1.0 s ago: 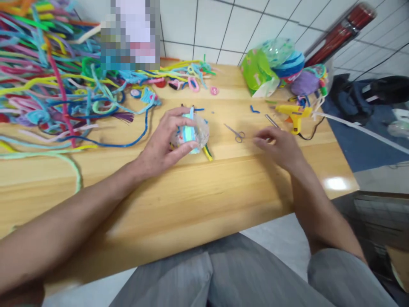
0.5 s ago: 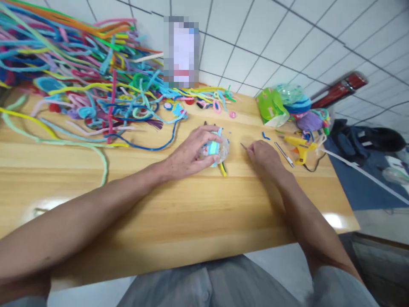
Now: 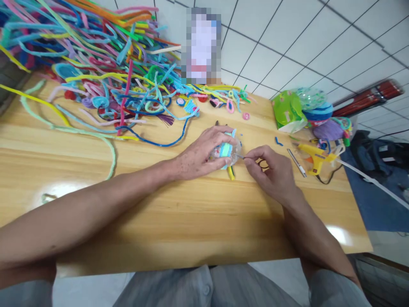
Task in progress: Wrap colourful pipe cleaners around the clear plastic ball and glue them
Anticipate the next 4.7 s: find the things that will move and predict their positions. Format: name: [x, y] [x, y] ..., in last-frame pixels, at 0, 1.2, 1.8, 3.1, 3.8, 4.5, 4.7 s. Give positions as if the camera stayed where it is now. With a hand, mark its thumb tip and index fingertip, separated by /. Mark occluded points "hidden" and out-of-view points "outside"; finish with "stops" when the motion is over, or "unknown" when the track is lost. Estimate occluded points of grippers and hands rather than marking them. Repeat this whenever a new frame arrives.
small metal scissors: [253, 160] [242, 158] [240, 160] [240, 161] [257, 141] [263, 147] [263, 147]
right hand: [246, 160]/[246, 163] [239, 158]/[240, 162] [238, 161]/[238, 166] [237, 162]/[237, 166] [257, 142]/[257, 143] [227, 163]/[230, 152] [227, 164]/[228, 152]

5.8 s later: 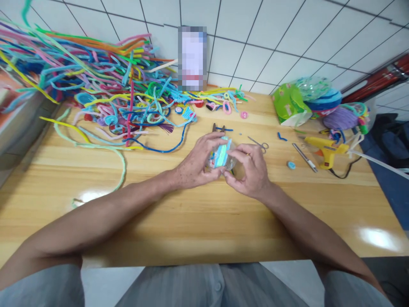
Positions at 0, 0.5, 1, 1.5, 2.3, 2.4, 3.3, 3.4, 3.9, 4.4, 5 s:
yellow hot glue gun: [327, 148] [327, 148] [327, 148] [327, 148] [327, 148] [327, 148] [327, 148] [330, 148] [306, 149] [253, 172] [250, 171]
left hand: [224, 171]/[229, 143] [222, 169]/[227, 141] [225, 167]/[228, 140] [225, 171]/[228, 144] [226, 169]/[228, 144] [226, 170]/[228, 144] [223, 165]/[226, 143] [223, 166]/[226, 143] [223, 163]/[226, 141] stops
right hand: [223, 170]/[225, 153] [222, 173]/[224, 154] [220, 181]/[223, 156] [222, 180]/[223, 161] stops

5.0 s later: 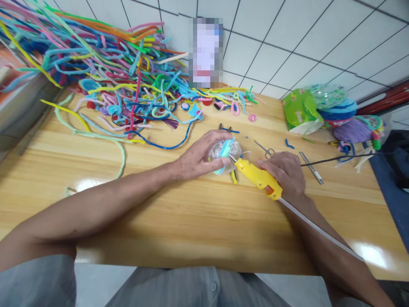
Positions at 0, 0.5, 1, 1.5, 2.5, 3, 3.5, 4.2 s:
yellow hot glue gun: [259, 178] [260, 179] [259, 178] [261, 178] [266, 181] stops

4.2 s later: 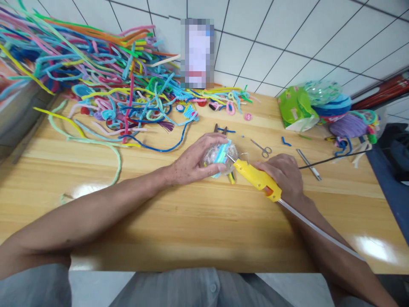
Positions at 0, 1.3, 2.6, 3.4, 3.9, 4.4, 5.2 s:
yellow hot glue gun: [258, 180] [261, 180] [262, 181] [261, 181] [262, 182] [316, 145] [334, 155]
right hand: [262, 182]/[252, 162] [258, 176]/[251, 168] [258, 175]/[253, 170] [259, 176]/[253, 170] [258, 176]/[252, 171] [295, 150]/[292, 145] [320, 165]/[331, 165]

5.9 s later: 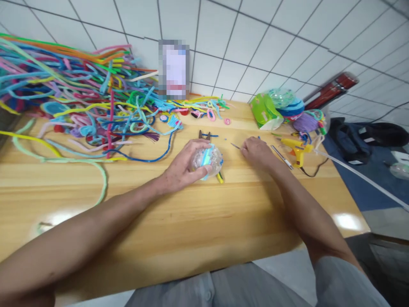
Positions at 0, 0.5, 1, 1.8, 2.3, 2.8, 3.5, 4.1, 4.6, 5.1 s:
small metal scissors: [240, 148] [239, 146] [243, 152] [235, 146] [230, 161] [228, 165] stops
right hand: [243, 147]/[242, 150] [241, 150]/[241, 152] [239, 150]/[243, 151] [233, 147]/[232, 146] [223, 161]/[222, 163] [221, 163]/[220, 165] [221, 163]/[218, 168] stops

